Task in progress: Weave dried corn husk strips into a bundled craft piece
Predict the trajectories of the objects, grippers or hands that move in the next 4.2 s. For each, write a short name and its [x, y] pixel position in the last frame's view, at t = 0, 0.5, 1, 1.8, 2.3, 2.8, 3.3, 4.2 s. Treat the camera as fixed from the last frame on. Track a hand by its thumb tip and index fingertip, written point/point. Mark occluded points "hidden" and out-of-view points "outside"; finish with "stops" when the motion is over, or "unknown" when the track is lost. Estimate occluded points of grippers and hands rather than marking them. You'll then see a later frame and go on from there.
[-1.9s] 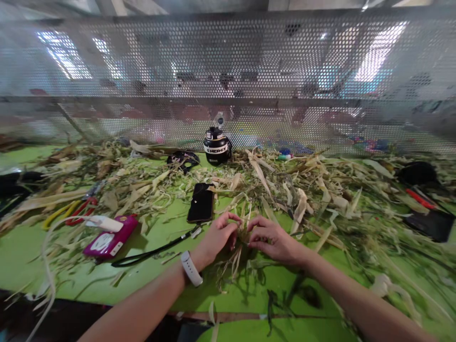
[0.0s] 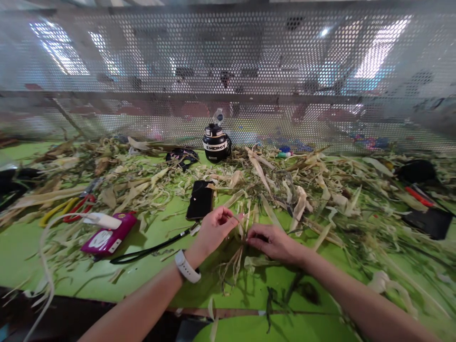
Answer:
bundle of dried corn husk strips: [242, 235] [239, 234] [250, 237] [231, 220] [231, 216] [229, 214] [250, 231] [234, 223]
left hand: [242, 217]/[235, 221] [240, 211]/[243, 224] [254, 239]/[252, 235] [237, 213]/[230, 220] [234, 217]/[232, 216] [228, 210]/[224, 212] [244, 221]/[238, 229] [240, 222]/[240, 224]
right hand: [248, 242]/[250, 247] [247, 241]/[251, 245] [250, 228]/[254, 233] [265, 214]/[271, 221] [293, 191]/[298, 200] [269, 214]/[275, 221] [270, 218]/[276, 226] [291, 166]/[293, 168]

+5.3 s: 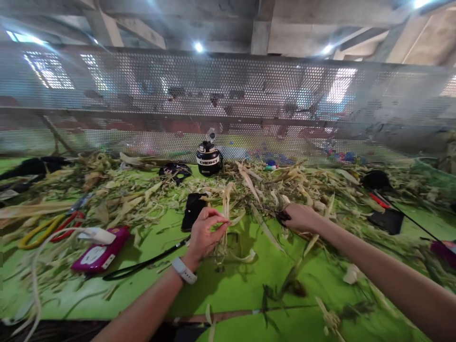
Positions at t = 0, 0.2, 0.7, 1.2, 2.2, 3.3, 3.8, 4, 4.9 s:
bundle of dried corn husk strips: [225, 226] [229, 228] [232, 234] [233, 233] [234, 233] [235, 233] [236, 233] [236, 233] [237, 236]
black-handled scissors: [279, 216] [280, 215] [302, 206] [299, 206] [260, 232] [259, 237] [257, 235] [257, 235] [268, 234]
left hand: [229, 224]/[230, 221] [232, 222]/[232, 224] [240, 224]/[233, 226] [240, 224]/[235, 222] [238, 219]/[236, 223] [239, 221]/[237, 224] [240, 221]/[238, 225] [240, 221]/[238, 225] [240, 240]/[234, 247]
right hand: [287, 221]/[287, 220] [291, 220]/[288, 218] [318, 207]/[313, 205] [307, 210]/[305, 203] [269, 241]/[271, 233] [265, 246]/[267, 239] [262, 245]/[267, 239] [262, 245]/[268, 241] [275, 243]/[278, 240]

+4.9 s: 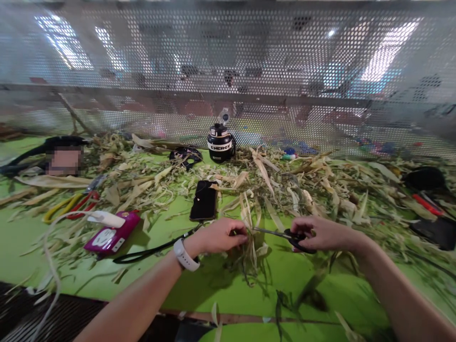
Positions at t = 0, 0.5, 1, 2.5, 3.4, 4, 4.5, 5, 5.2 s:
bundle of dried corn husk strips: [249, 235] [248, 235] [248, 236] [243, 234] [243, 233] [243, 233] [244, 233] [247, 219] [253, 229]
black-handled scissors: [284, 236] [281, 236] [277, 239] [274, 238] [274, 239] [271, 239] [269, 239] [277, 222] [279, 221]
left hand: [252, 240]/[244, 244] [253, 233]/[245, 237] [253, 235]/[243, 235] [248, 228]/[239, 234] [243, 233]/[239, 236] [243, 234]/[241, 236] [244, 233]/[241, 237] [242, 211]/[236, 223] [249, 217]/[236, 231]
right hand: [293, 247]/[295, 243] [294, 245]/[291, 238] [290, 247]/[288, 242] [285, 247]/[288, 241] [285, 247]/[289, 243] [283, 247]/[287, 243] [280, 246]/[286, 242] [282, 230]/[284, 229] [283, 225]/[287, 225]

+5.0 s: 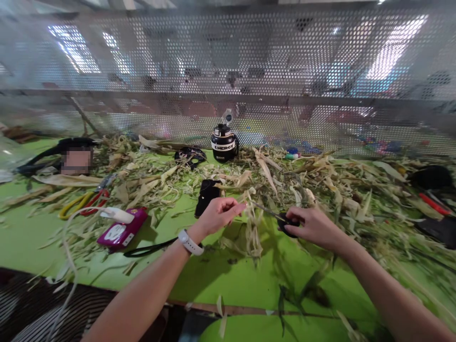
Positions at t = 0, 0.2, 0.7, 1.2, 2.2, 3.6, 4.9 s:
bundle of dried corn husk strips: [251, 217] [256, 225] [246, 223] [247, 201] [254, 197] [240, 212] [242, 214]
black-handled scissors: [279, 219] [282, 217] [296, 212] stops
left hand: [246, 208]/[239, 220] [252, 214]/[239, 228] [248, 225]/[246, 229] [242, 208]/[245, 205] [247, 202]/[250, 200] [246, 205]/[248, 204] [247, 201]/[238, 216]
right hand: [285, 228]/[287, 226] [285, 223]/[290, 223] [300, 217]/[303, 214] [300, 199]/[297, 196] [268, 188]/[265, 192] [252, 208]/[252, 213] [247, 219]/[254, 222]

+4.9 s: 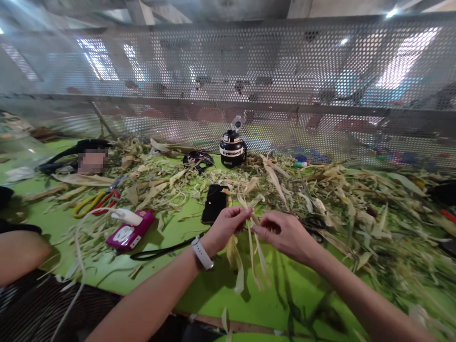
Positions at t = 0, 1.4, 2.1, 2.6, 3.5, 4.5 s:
bundle of dried corn husk strips: [250, 222] [253, 214] [264, 223] [264, 225] [262, 223] [251, 211]
left hand: [255, 210]/[246, 224] [254, 211]/[256, 216] [263, 220]/[260, 229] [264, 220]/[259, 225] [267, 224]/[264, 226] [250, 206]/[248, 208]
right hand: [255, 228]/[262, 232] [265, 218]/[265, 224] [285, 215]/[277, 215] [274, 228]/[267, 224] [266, 208]/[272, 230] [261, 224]/[256, 216]

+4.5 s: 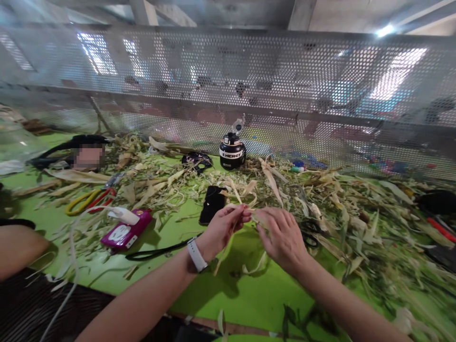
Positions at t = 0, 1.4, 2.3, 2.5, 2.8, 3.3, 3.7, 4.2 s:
bundle of dried corn husk strips: [249, 214] [258, 223] [252, 223] [254, 224] [255, 224] [258, 217] [260, 221] [258, 222]
left hand: [249, 208]/[247, 210] [261, 224]/[258, 226] [251, 225]/[254, 227] [252, 232]/[257, 236] [252, 227]/[257, 228] [256, 217]/[256, 211] [260, 224]/[256, 219] [259, 221]/[254, 219]
right hand: [258, 227]/[254, 219] [262, 217]/[261, 224] [262, 233]/[256, 234] [263, 234]/[254, 232] [260, 229]/[260, 232] [261, 222]/[259, 225] stops

